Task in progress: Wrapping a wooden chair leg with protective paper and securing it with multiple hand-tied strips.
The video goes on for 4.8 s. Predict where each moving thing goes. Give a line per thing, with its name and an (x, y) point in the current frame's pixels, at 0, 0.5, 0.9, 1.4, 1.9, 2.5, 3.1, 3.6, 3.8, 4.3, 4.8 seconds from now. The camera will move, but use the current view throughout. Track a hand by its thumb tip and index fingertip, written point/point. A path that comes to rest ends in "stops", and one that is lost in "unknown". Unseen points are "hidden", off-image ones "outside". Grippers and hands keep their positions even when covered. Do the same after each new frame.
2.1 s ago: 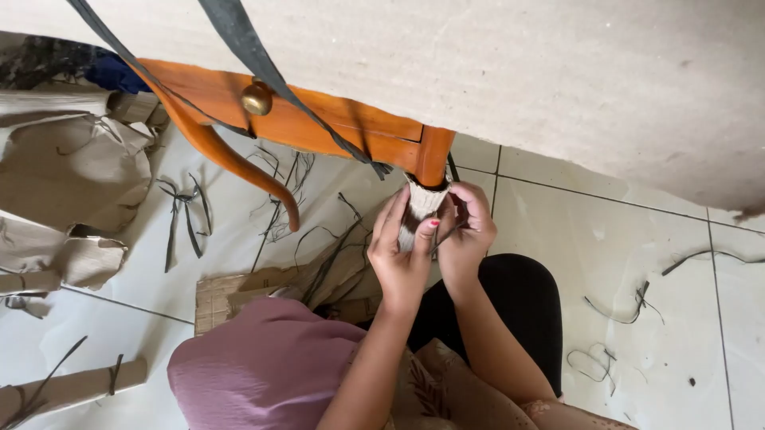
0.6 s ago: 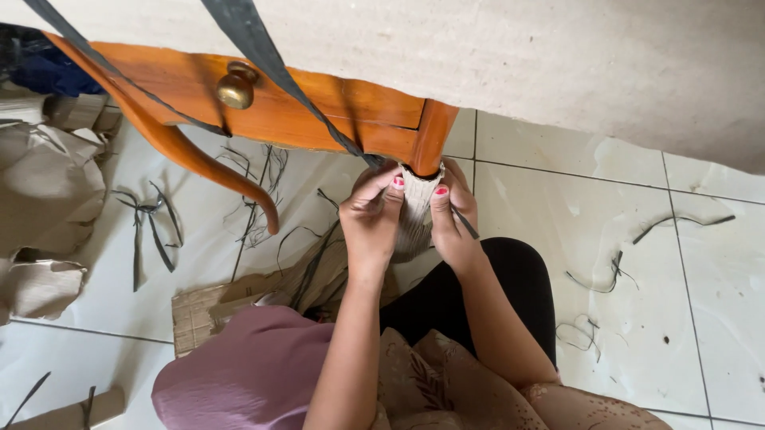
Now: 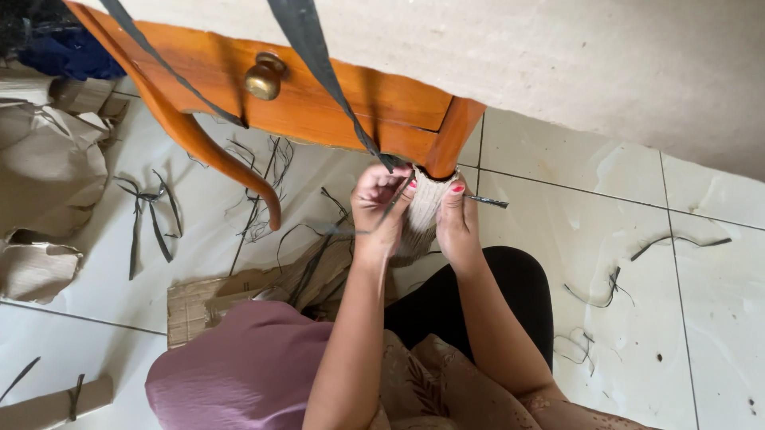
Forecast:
corrugated paper wrap: (424, 207) (424, 209) (431, 193) (430, 198) (428, 207) (412, 220) (408, 221) (426, 200) (408, 219) (421, 212) (437, 244)
black tying strip: (397, 197) (377, 202) (409, 233) (408, 225) (388, 210) (392, 216) (395, 210) (412, 211) (383, 202) (397, 216) (408, 192)
left hand: (416, 182)/(404, 171) (422, 181)/(413, 174) (432, 210)/(422, 205) (429, 203)/(425, 201) (410, 196)/(408, 201) (413, 203)/(408, 207) (406, 203)/(407, 209) (424, 216)/(422, 213) (355, 218)/(366, 215) (410, 207)/(416, 214) (415, 212)/(425, 216)
right hand: (451, 184)/(434, 150) (451, 183)/(437, 149) (453, 192)/(442, 165) (470, 167)/(438, 164) (450, 153)/(434, 146) (466, 154)/(434, 152) (474, 149)/(441, 169) (458, 137)/(444, 152) (456, 144)/(434, 154) (471, 149)/(453, 173) (501, 110)/(466, 160)

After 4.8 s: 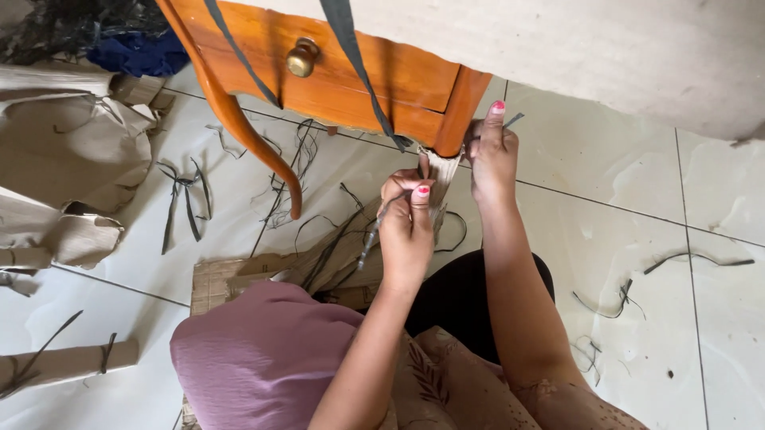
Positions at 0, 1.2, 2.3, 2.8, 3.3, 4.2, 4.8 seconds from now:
black tying strip: (421, 173) (442, 193) (472, 191) (474, 170) (465, 182) (454, 181) (453, 177)
left hand: (425, 185)/(434, 190) (488, 233)/(482, 241) (450, 186)/(459, 189) (456, 173)/(466, 169) (458, 178)/(469, 176) (460, 192)/(463, 194) (461, 196)/(462, 203)
right hand: (508, 107)/(475, 151) (484, 250)/(457, 231) (469, 189)/(497, 230) (488, 185)/(516, 231) (451, 221)/(479, 219) (460, 180)/(465, 180) (461, 195)/(470, 168)

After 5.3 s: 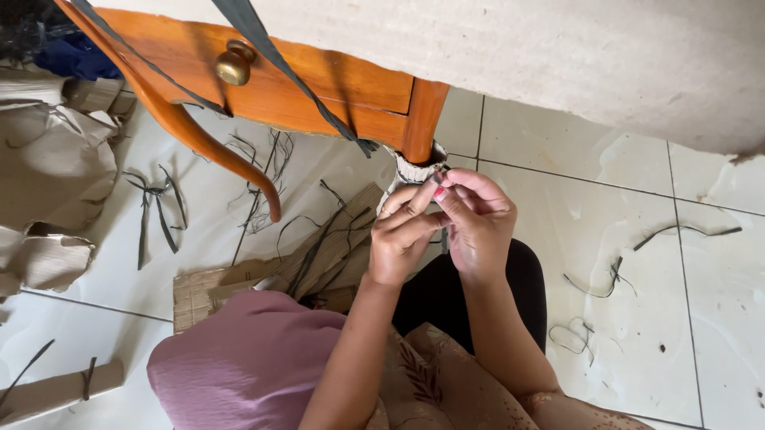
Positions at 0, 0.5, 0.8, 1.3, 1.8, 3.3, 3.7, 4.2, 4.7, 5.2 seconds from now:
black tying strip: (440, 176) (434, 185) (414, 198) (416, 179) (416, 180) (415, 167) (414, 167) (415, 175) (420, 175) (416, 186)
left hand: (447, 210)/(452, 218) (415, 199)/(407, 207) (384, 178)/(382, 185) (365, 167)/(363, 175) (418, 189)/(407, 177) (415, 172)/(413, 167) (409, 191)/(394, 145) (410, 181)/(401, 171) (416, 184)/(420, 184) (403, 195)/(402, 196)
right hand: (444, 192)/(452, 177) (445, 188)/(445, 194) (420, 224)/(416, 239) (448, 162)/(442, 175) (443, 166)/(432, 173) (443, 186)/(430, 187) (443, 177)/(423, 174) (433, 181)/(427, 184) (437, 184)/(431, 182) (443, 184)/(441, 185)

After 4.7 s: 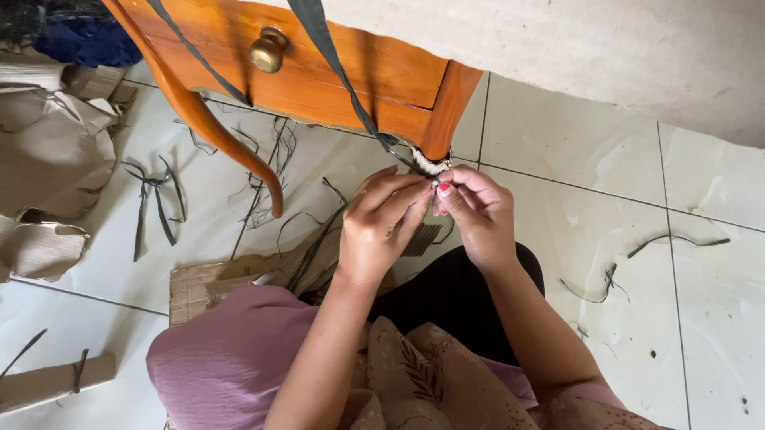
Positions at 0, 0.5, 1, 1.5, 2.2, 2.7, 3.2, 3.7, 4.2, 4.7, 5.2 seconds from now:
corrugated paper wrap: (428, 179) (428, 179) (428, 179) (412, 202) (415, 202) (416, 192) (414, 190) (414, 190) (414, 190) (414, 190) (415, 180)
black tying strip: (428, 178) (425, 186) (425, 181) (424, 160) stops
black tying strip: (449, 232) (449, 232) (449, 232) (449, 232) (449, 232) (449, 232) (449, 232) (449, 232) (422, 235) (401, 231) (472, 177)
left hand: (425, 186)/(429, 186) (411, 197)/(410, 197) (395, 198)/(396, 194) (355, 243)/(357, 225) (341, 274)/(348, 265) (339, 280)/(347, 269) (365, 298)/(366, 284) (409, 263)/(405, 250) (385, 258)/(389, 256) (345, 244)/(351, 245) (417, 202)/(399, 167)
right hand: (442, 187)/(436, 185) (450, 188)/(448, 188) (465, 162)/(457, 177) (380, 229)/(444, 181) (402, 199)/(421, 182) (398, 189)/(421, 170) (407, 295)/(421, 283) (418, 309)/(414, 295) (402, 292)/(399, 280) (431, 254)/(427, 255) (468, 192)/(465, 191)

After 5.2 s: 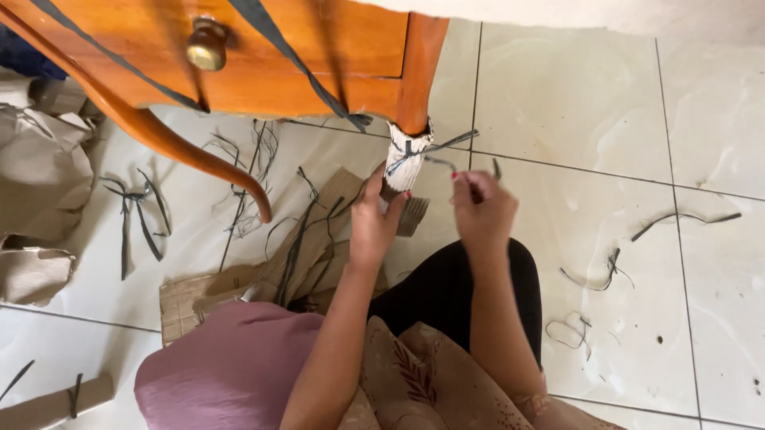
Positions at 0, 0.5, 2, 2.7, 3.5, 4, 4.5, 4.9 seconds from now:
black tying strip: (460, 171) (470, 182) (361, 188) (420, 196) (405, 193) (401, 186) (401, 192) (396, 213)
left hand: (407, 193)/(384, 158) (414, 183)/(388, 163) (358, 190)/(373, 191) (411, 197)/(419, 191) (398, 192)/(403, 225) (392, 192)/(385, 182) (362, 187)/(367, 192) (367, 210)/(376, 213)
right hand: (459, 180)/(455, 179) (415, 179)/(419, 172) (375, 190)/(389, 170) (426, 224)/(421, 227) (408, 210)/(409, 211) (411, 201)/(400, 207) (415, 206)/(409, 216) (413, 209)/(407, 211)

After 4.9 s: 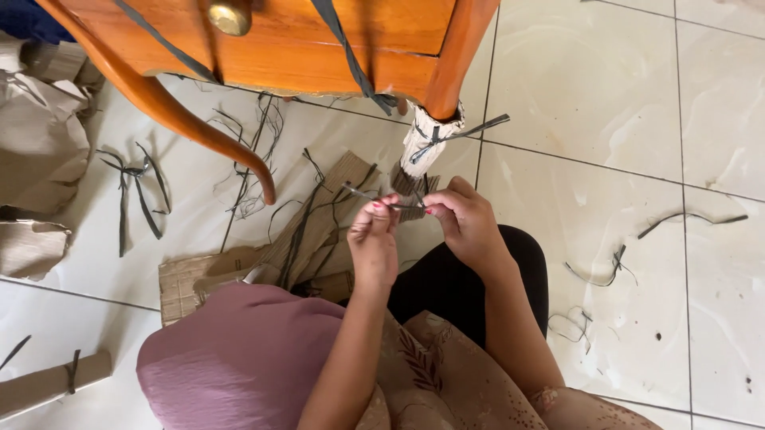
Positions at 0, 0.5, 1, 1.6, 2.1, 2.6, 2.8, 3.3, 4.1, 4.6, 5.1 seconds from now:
black tying strip: (406, 205) (399, 176) (401, 168) (401, 168) (429, 181) (417, 175) (410, 173) (412, 176) (416, 177) (415, 174) (401, 177)
left hand: (378, 201)/(387, 204) (364, 156)/(370, 151) (344, 140)/(343, 139) (403, 173)/(402, 165) (415, 178)/(421, 176) (415, 179)/(414, 188) (407, 173)/(406, 187) (401, 188)/(403, 168) (409, 185)/(414, 177) (388, 179)/(388, 177) (366, 191)/(366, 181)
right hand: (428, 202)/(422, 205) (420, 207)/(413, 220) (433, 168)/(435, 182) (434, 175)/(437, 185) (431, 209)/(442, 216) (425, 181)/(419, 175) (422, 184)/(421, 182) (418, 183)/(417, 176) (416, 185)/(412, 182) (438, 183)/(436, 178) (428, 195)/(432, 191)

